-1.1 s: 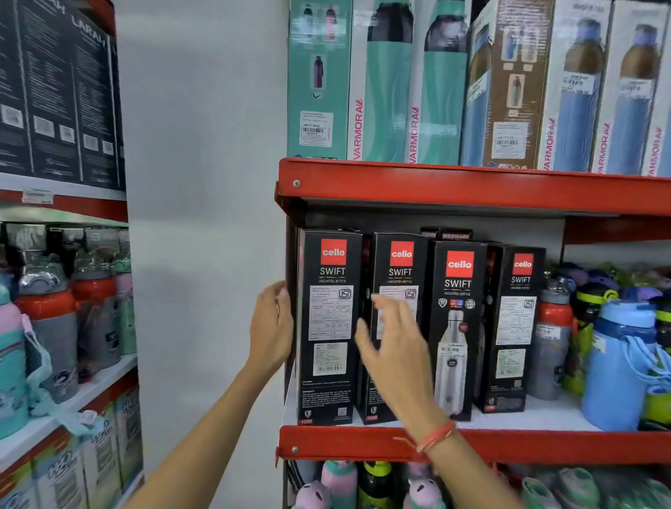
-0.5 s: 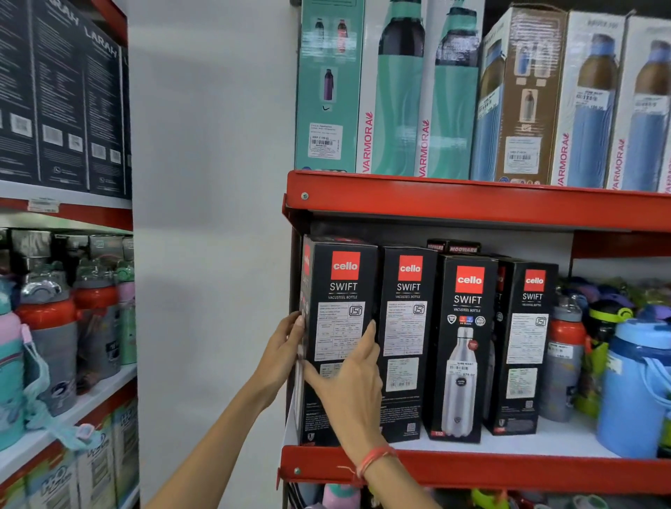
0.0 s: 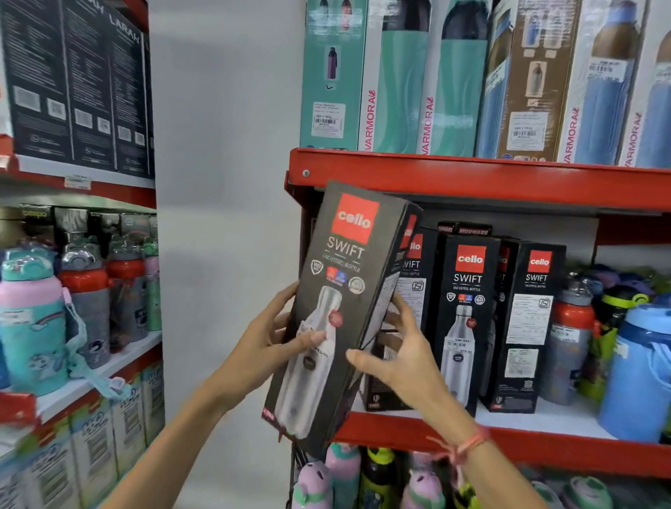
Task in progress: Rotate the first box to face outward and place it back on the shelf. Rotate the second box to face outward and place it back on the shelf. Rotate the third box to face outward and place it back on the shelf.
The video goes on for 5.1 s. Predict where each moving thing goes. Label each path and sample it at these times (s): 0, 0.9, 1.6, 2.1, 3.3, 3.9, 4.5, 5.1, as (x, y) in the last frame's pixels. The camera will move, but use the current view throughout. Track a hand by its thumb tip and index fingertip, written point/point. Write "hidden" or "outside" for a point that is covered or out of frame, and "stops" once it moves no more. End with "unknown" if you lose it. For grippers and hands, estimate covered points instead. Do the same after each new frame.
black Cello Swift bottle box: (527, 326) (527, 326) (527, 326) (527, 326) (527, 326) (527, 326) (522, 327) (581, 327)
left hand: (324, 338)/(313, 283) (329, 332)/(315, 289) (332, 325)/(316, 296) (344, 316)/(330, 291) (407, 346)/(378, 288) (391, 341)/(367, 298) (420, 349)/(423, 305) (562, 370)/(522, 313)
right hand: (344, 360)/(382, 292) (335, 323)/(352, 281) (366, 325)/(428, 295) (387, 332)/(460, 286) (430, 336)/(437, 279) (415, 327)/(425, 289) (494, 352)/(545, 335) (579, 359)/(603, 323)

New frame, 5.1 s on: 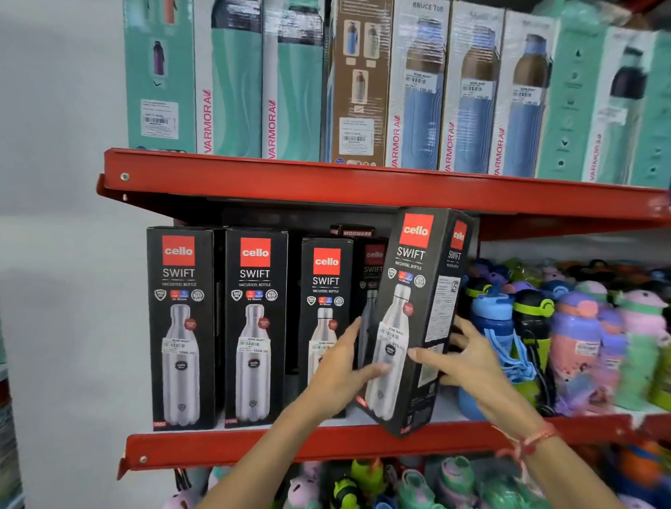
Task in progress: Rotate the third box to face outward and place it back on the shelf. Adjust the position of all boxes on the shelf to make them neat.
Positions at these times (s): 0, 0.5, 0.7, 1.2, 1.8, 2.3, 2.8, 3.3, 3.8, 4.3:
black Cello Swift bottle box: (413, 321) (413, 319) (401, 318) (389, 330) stops
left hand: (391, 365)/(368, 312) (405, 360)/(372, 300) (396, 354)/(363, 306) (378, 369)/(353, 325) (190, 375)/(185, 347) (135, 389)/(145, 359) (112, 411)/(135, 377) (244, 397)/(224, 369) (207, 407)/(217, 451) (326, 393)/(302, 369)
right hand: (408, 352)/(436, 315) (414, 344)/(410, 305) (406, 323)/(401, 302) (395, 327)/(389, 314) (238, 373)/(232, 354) (176, 403)/(214, 359) (181, 424)/(205, 374) (259, 400)/(280, 355) (265, 421)/(275, 370) (335, 401)/(356, 365)

